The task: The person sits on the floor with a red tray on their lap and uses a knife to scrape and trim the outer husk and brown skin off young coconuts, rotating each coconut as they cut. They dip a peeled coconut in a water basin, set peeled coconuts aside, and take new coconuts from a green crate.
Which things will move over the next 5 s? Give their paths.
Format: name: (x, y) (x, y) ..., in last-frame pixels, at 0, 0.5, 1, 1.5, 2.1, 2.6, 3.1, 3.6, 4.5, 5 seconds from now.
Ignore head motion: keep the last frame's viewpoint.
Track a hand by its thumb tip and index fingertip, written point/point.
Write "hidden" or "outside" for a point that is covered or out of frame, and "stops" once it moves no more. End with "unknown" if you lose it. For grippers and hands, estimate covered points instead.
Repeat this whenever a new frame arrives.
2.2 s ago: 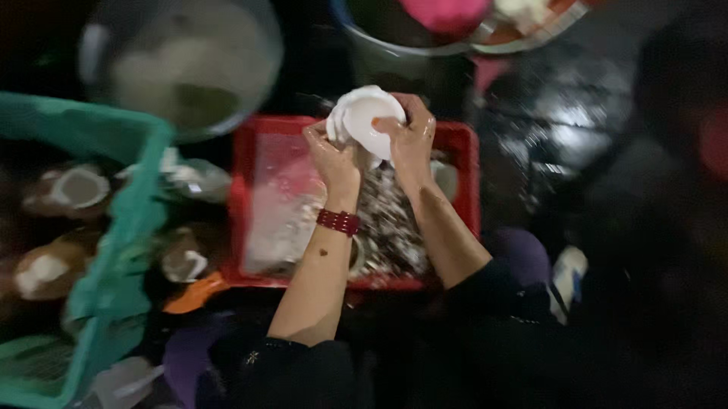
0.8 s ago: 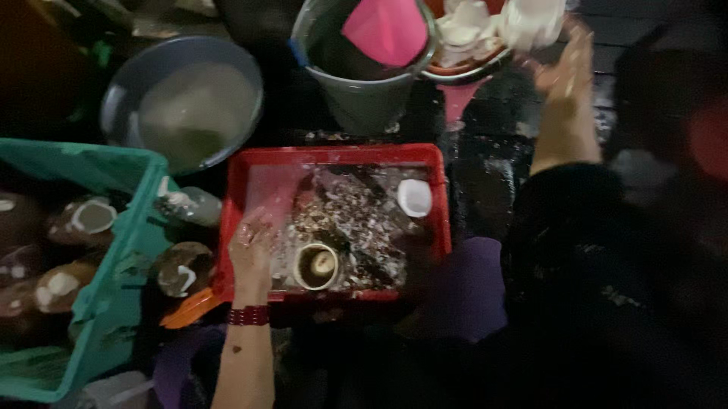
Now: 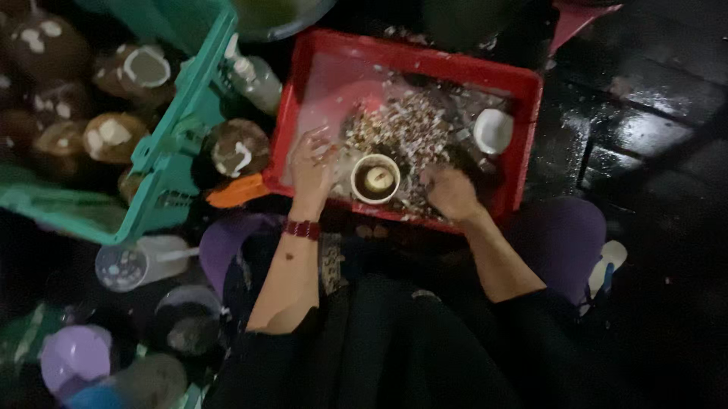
small brown coconut with white patches: (113, 136) (113, 136) (113, 136) (145, 139) (225, 85) (377, 171) (372, 169) (355, 149) (368, 161) (367, 160)
dark-bladed paring knife: hidden hidden (424, 126) hidden hidden (387, 140) (402, 138) (394, 147) (375, 168) (373, 174)
left hand: (336, 148)/(328, 124) (346, 154)/(344, 134) (367, 139)/(363, 117) (141, 117)/(125, 97) (204, 101)/(212, 65) (386, 197)/(355, 146) (393, 193)/(359, 145) (362, 173)/(342, 133) (392, 188)/(365, 138) (395, 188)/(362, 136)
right hand: (424, 181)/(417, 171) (434, 166)/(429, 143) (427, 151)/(435, 127) (433, 162)/(436, 139) (414, 153)/(425, 142) (409, 155)/(403, 146) (407, 153)/(409, 144) (469, 91)/(466, 73) (386, 194)/(388, 141) (383, 199)/(387, 140)

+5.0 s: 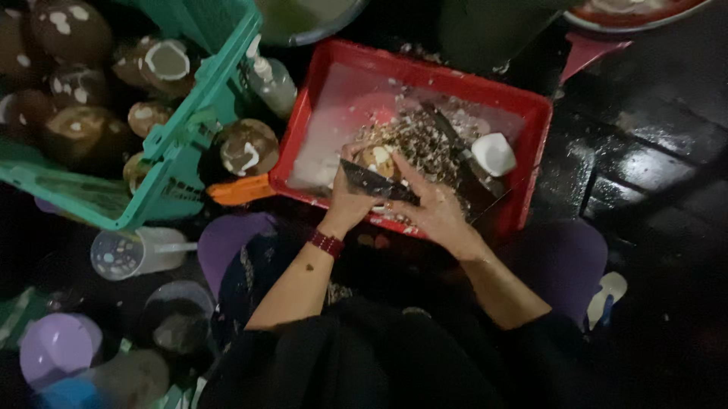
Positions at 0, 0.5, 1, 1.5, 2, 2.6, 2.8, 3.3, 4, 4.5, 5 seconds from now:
small brown coconut with white patches: (374, 169) (374, 170) (375, 169) (376, 169) (381, 182) (378, 178) (375, 172) stops
dark-bladed paring knife: (379, 184) (381, 185) (388, 176) (382, 186) (390, 171) (391, 166) (383, 180) (386, 170) (399, 170) (398, 155) (383, 161)
right hand: (387, 210)/(396, 152) (390, 210)/(393, 151) (400, 203)/(404, 151) (387, 208)/(398, 147) (391, 194)/(397, 151) (393, 192)/(397, 154) (390, 200)/(398, 151) (387, 190)/(393, 152) (401, 181)/(415, 136) (397, 173)/(402, 143) (383, 184)/(392, 142)

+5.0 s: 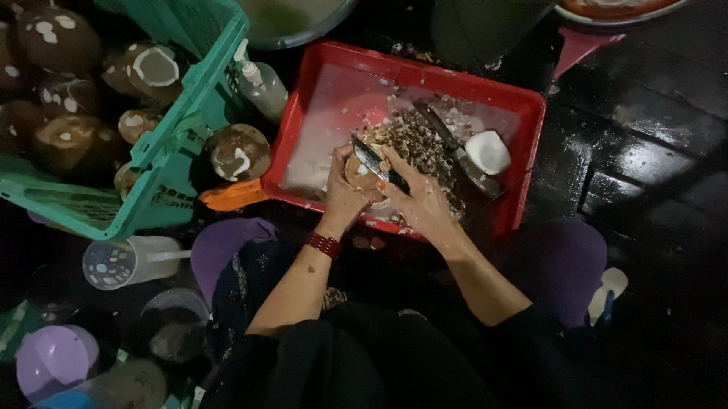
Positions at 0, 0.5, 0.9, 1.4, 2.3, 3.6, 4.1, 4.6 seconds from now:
dark-bladed paring knife: (377, 162) (378, 176) (393, 150) (383, 179) (378, 188) (380, 144) (393, 166) (369, 173)
right hand: (378, 186)/(385, 143) (389, 194)/(392, 145) (394, 170)/(398, 141) (389, 199)/(394, 152) (383, 207)/(395, 155) (385, 160)/(393, 151) (400, 171)/(393, 162) (379, 194)/(395, 153)

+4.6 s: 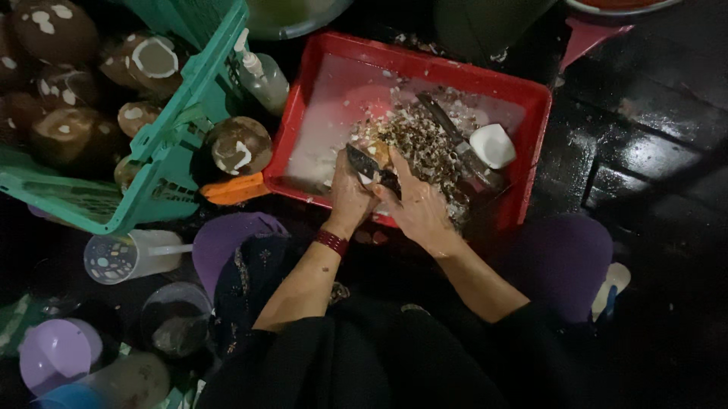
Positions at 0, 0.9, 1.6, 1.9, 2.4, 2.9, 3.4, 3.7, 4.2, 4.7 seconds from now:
small brown coconut with white patches: (373, 164) (375, 169) (378, 170) (380, 172) (375, 169) (384, 179) (369, 170) (364, 167) (378, 169) (377, 168)
dark-bladed paring knife: (371, 167) (387, 144) (386, 168) (385, 154) (400, 165) (413, 193) (432, 186) (434, 186) (380, 175) (380, 162)
left hand: (385, 183)/(364, 145) (393, 196)/(369, 148) (389, 191)/(371, 153) (372, 158)/(379, 149) (396, 192)/(371, 143) (396, 202)/(380, 153) (386, 192)/(360, 144) (382, 189)/(353, 140) (389, 189)/(372, 144) (386, 190)/(363, 143)
right hand: (382, 189)/(398, 147) (394, 174)/(399, 149) (393, 186)/(405, 151) (395, 173)/(401, 148) (404, 175)/(396, 172) (417, 156)/(394, 177) (420, 160)/(405, 147) (425, 163)/(413, 140) (380, 195)/(389, 148) (387, 187)/(394, 151)

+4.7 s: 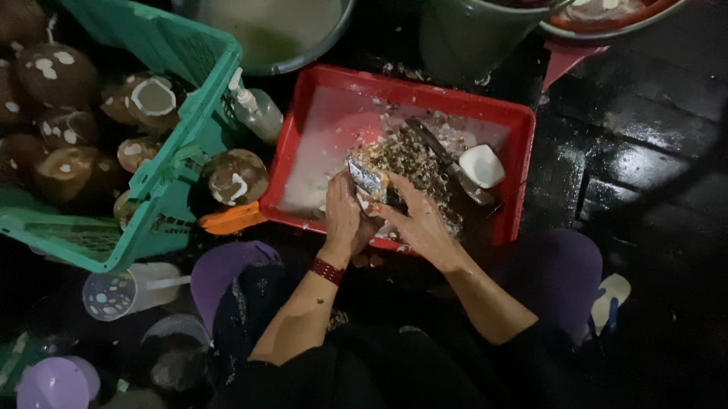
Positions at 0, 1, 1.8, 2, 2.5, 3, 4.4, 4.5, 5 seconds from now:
small brown coconut with white patches: (372, 191) (371, 194) (356, 177) (351, 178) (366, 184) (371, 184) (375, 193) stops
dark-bladed paring knife: (374, 185) (380, 176) (396, 175) (381, 181) (371, 205) (373, 205) (384, 185) (380, 198) (384, 171)
left hand: (382, 211)/(357, 168) (384, 202)/(368, 171) (373, 201)/(347, 157) (373, 200)/(344, 160) (362, 215)/(357, 158) (363, 206)/(352, 166) (394, 225)/(369, 169) (393, 219)/(368, 165) (393, 228)/(370, 169)
right hand: (382, 209)/(387, 174) (384, 202)/(385, 177) (397, 194)/(404, 159) (386, 211)/(390, 174) (381, 226)/(386, 177) (380, 224)/(390, 165) (390, 206)/(399, 167) (387, 217)/(401, 167) (387, 197)/(392, 169)

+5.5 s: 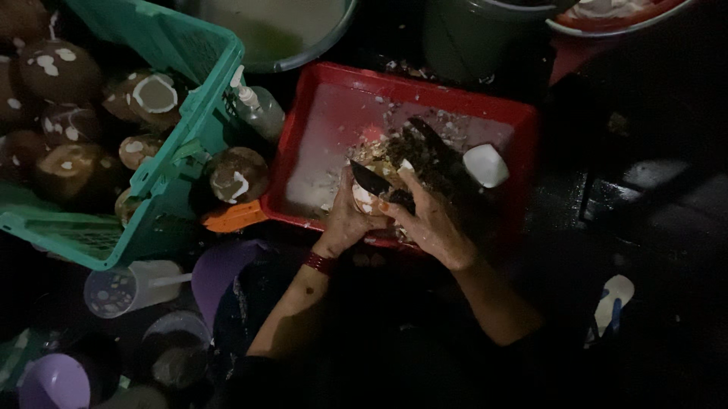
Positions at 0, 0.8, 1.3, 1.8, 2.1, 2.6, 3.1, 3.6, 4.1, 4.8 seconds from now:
dark-bladed paring knife: (379, 186) (382, 190) (384, 193) (384, 187) (387, 172) (380, 194) (380, 194) (383, 180) (385, 166) (384, 178)
right hand: (385, 203)/(400, 170) (401, 182)/(400, 187) (391, 211)/(401, 169) (391, 205)/(401, 174) (396, 192)/(403, 165) (383, 213)/(390, 164) (387, 207)/(398, 170) (387, 202)/(397, 166) (398, 192)/(395, 178) (389, 199)/(395, 172)

